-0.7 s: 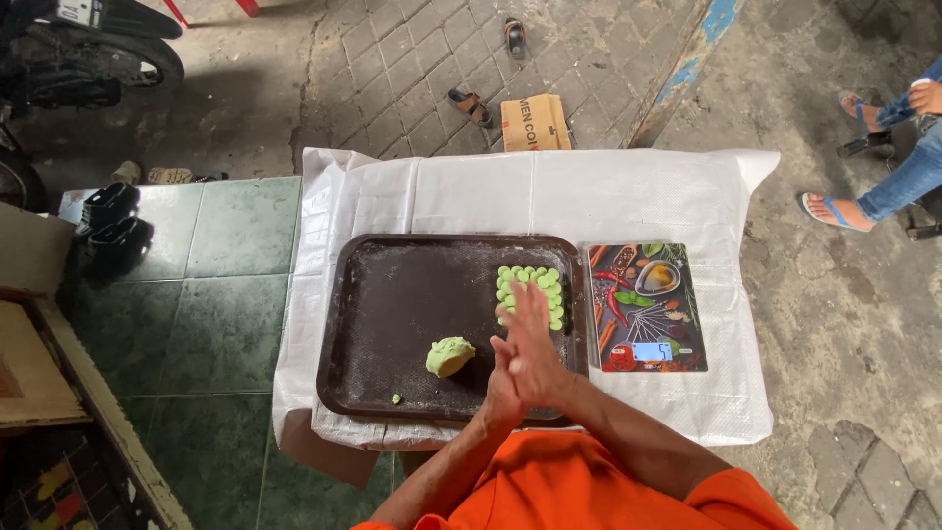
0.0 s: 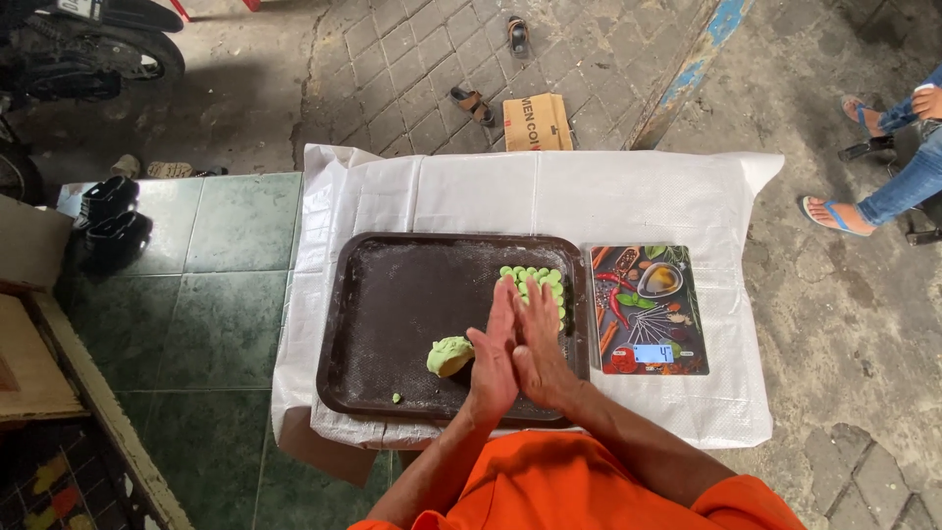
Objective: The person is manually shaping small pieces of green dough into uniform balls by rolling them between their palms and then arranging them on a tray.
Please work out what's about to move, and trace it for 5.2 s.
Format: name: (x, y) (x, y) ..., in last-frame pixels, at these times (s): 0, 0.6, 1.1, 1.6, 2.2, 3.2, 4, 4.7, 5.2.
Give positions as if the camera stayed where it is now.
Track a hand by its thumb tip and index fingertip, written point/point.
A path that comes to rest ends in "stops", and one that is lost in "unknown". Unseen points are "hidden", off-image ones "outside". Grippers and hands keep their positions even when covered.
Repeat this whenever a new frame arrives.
small piece of green dough: (514, 355) (513, 368) (516, 368) (511, 376) (514, 373) (521, 365) (513, 371) (519, 362) (516, 364)
left hand: (467, 333)/(504, 282) (494, 328)/(523, 287) (500, 324)/(521, 286) (491, 341)/(511, 282) (502, 364)/(512, 300) (495, 353)/(505, 295) (501, 346)/(509, 292) (480, 332)/(511, 290) (478, 334)/(506, 291)
right hand: (519, 350)/(515, 291) (513, 374)/(501, 312) (526, 339)/(528, 278) (511, 347)/(516, 296) (511, 383)/(506, 320) (521, 351)/(514, 296) (512, 362)/(505, 303) (518, 353)/(513, 294) (513, 378)/(505, 311)

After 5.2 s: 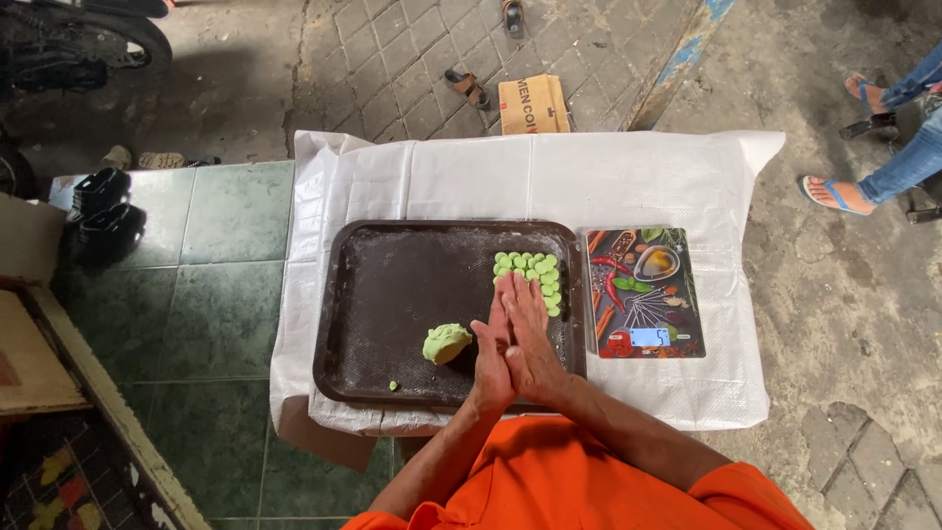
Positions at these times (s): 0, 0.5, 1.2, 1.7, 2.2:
left hand: (471, 321)/(501, 277) (462, 325)/(499, 271) (517, 328)/(515, 273) (490, 318)/(514, 278) (496, 319)/(496, 304)
right hand: (507, 364)/(498, 297) (509, 338)/(503, 281) (511, 354)/(503, 292) (524, 338)/(520, 278) (518, 350)/(508, 286)

